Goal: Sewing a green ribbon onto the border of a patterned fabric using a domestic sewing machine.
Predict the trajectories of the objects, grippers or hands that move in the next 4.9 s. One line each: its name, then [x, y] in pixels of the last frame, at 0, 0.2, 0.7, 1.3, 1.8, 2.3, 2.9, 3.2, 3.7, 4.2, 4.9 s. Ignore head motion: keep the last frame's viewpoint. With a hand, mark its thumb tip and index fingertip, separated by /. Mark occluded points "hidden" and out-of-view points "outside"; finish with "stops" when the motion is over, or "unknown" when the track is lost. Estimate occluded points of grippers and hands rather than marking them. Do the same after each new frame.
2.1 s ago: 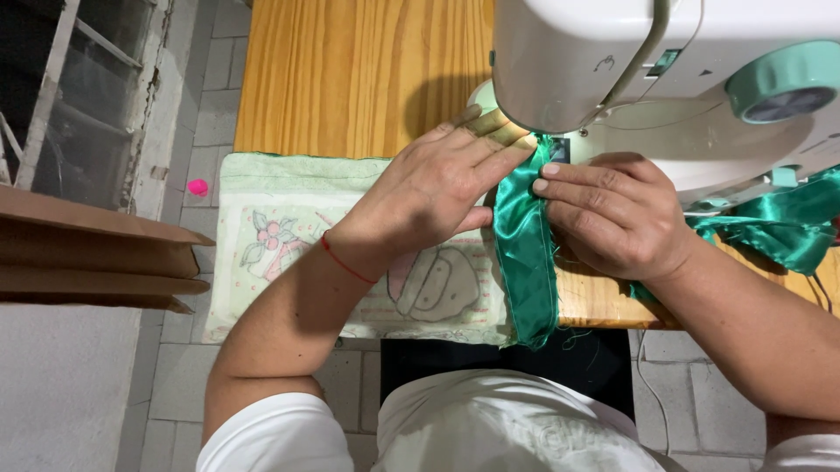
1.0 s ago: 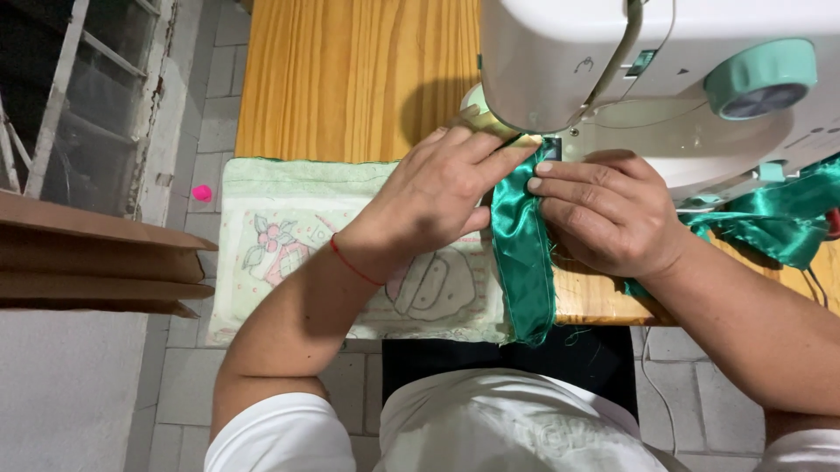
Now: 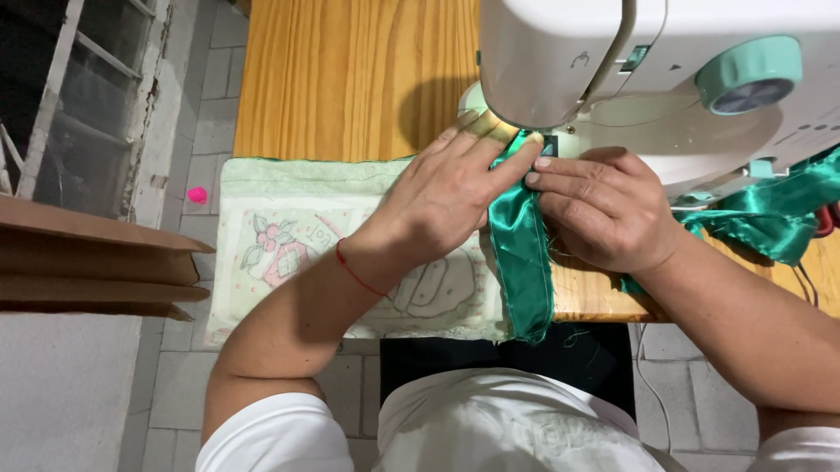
left hand: [475, 192]/[534, 139] [467, 168]/[501, 133] [500, 120]/[490, 113] [503, 120]/[487, 96] [513, 132]/[502, 96] [521, 132]/[513, 85] [510, 121]/[506, 108] [499, 128]/[508, 130] [497, 133]/[490, 142] [489, 148]/[503, 149] [496, 159]/[496, 161]

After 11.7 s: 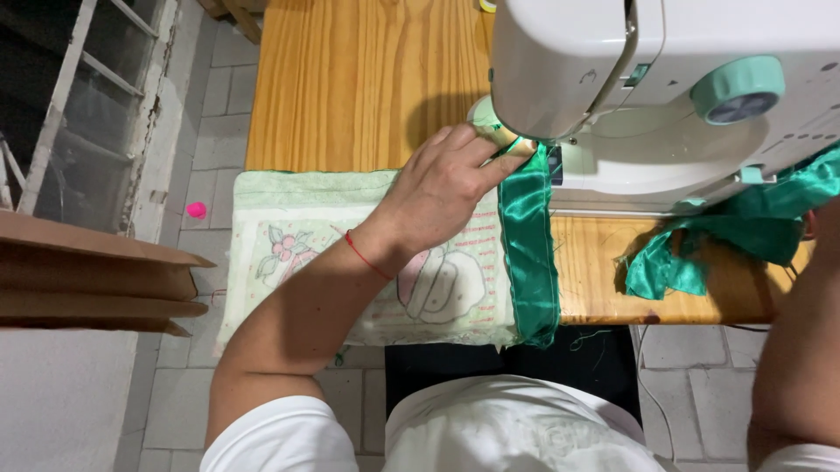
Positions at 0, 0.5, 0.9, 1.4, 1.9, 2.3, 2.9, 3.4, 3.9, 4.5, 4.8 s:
green satin ribbon strip: [528, 243] [527, 243] [527, 244] [523, 244] [523, 242] [524, 242] [525, 242] [524, 241] [527, 237] [510, 226] [519, 233]
left hand: [486, 159]/[527, 143] [484, 160]/[527, 145] [482, 161]/[529, 147] [496, 162]/[518, 158] [499, 163]/[518, 158] [499, 166]/[517, 159] [496, 161]/[505, 163] [497, 154]/[499, 168] [517, 205]/[546, 184] [473, 179]/[514, 161] [518, 192]/[535, 179]
right hand: [821, 199]/[769, 175] [613, 135]/[615, 132] [544, 211]/[524, 191] [543, 222]/[519, 208] [545, 222]/[517, 204] [547, 222]/[518, 203] [546, 219]/[518, 198] [542, 214]/[517, 199] [550, 225]/[535, 213] [537, 214]/[525, 197] [539, 222]/[531, 211]

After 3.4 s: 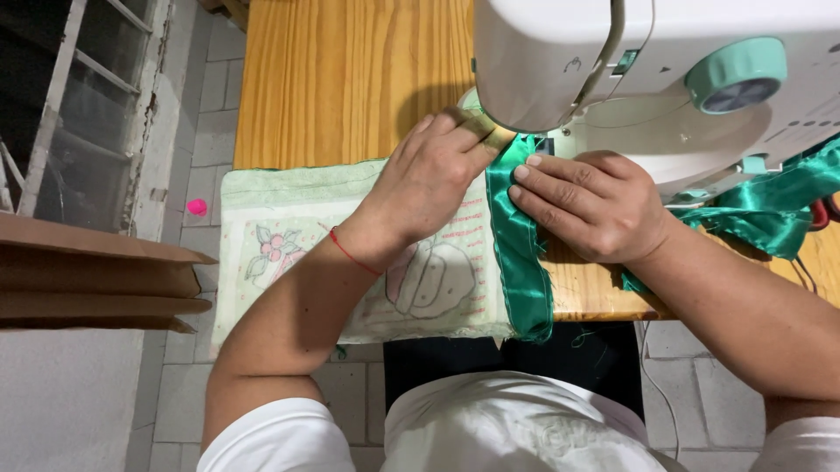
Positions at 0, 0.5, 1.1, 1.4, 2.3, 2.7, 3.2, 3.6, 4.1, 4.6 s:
green satin ribbon strip: [516, 237] [519, 233] [500, 222] [510, 229] stops
left hand: [486, 147]/[489, 161] [508, 199]/[537, 178] [460, 175]/[504, 154] [506, 187]/[525, 173] [522, 220]/[525, 217] [492, 218]/[488, 114] [483, 199]/[502, 127] [482, 215]/[508, 137] [490, 207]/[493, 146] [485, 198]/[493, 145]
right hand: [533, 210]/[508, 193] [542, 220]/[527, 208] [528, 209]/[516, 191] [531, 217]/[523, 206] [538, 216]/[530, 219] [531, 222]/[529, 222] [530, 217]/[530, 218] [532, 238]/[519, 214] [531, 228]/[513, 220] [530, 222]/[517, 216]

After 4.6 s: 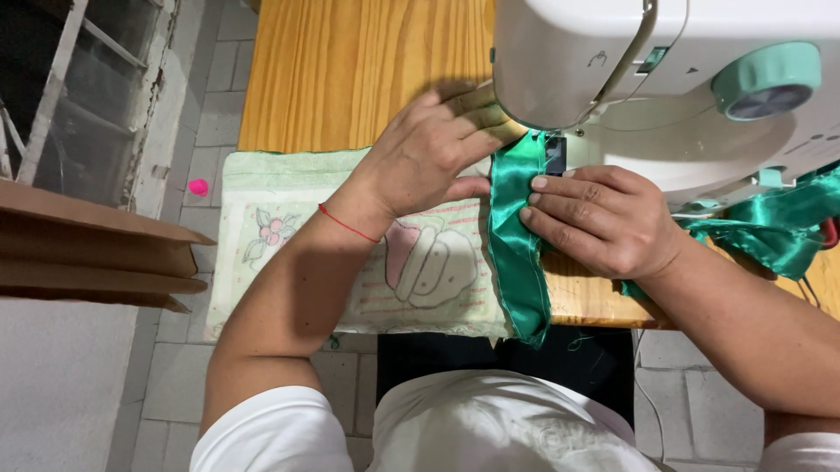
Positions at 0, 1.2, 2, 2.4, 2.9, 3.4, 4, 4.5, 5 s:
left hand: [491, 197]/[503, 143] [491, 208]/[501, 134] [494, 210]/[514, 114] [538, 200]/[538, 187] [517, 187]/[528, 173] [531, 197]/[540, 191] [521, 198]/[535, 190] [524, 215]/[539, 206] [520, 236]/[536, 223]
right hand: [537, 224]/[524, 217] [537, 211]/[528, 206] [538, 206]/[531, 197] [550, 222]/[549, 205] [547, 219]/[545, 211] [548, 219]/[549, 223] [552, 222]/[551, 226] [543, 211]/[552, 224] [540, 213]/[545, 223]

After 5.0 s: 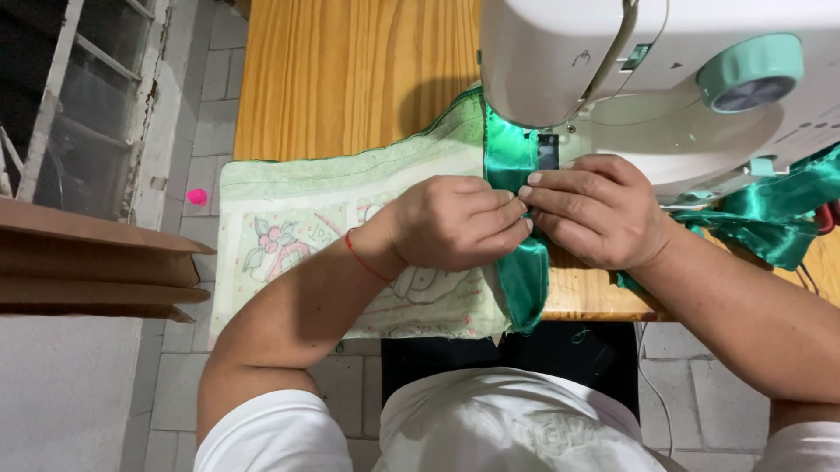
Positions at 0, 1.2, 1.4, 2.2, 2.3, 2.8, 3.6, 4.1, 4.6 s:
pale green Santa-patterned fabric: [371, 240] [371, 243] [369, 243] [366, 241] [365, 241] [365, 240] [369, 243] [391, 229] [411, 214]
left hand: [514, 234]/[530, 221] [492, 215]/[525, 146] [495, 208]/[521, 144] [491, 201]/[526, 147] [490, 202]/[527, 150] [490, 203]/[529, 145] [379, 191]/[348, 138] [298, 79]/[308, 73] [451, 51]/[458, 57]
right hand: [533, 210]/[539, 220] [536, 224]/[518, 213] [532, 214]/[518, 211] [532, 206]/[520, 206] [533, 206]/[520, 205] [534, 202]/[521, 198] [542, 212]/[523, 200] [550, 210]/[529, 199] [536, 208]/[526, 197]

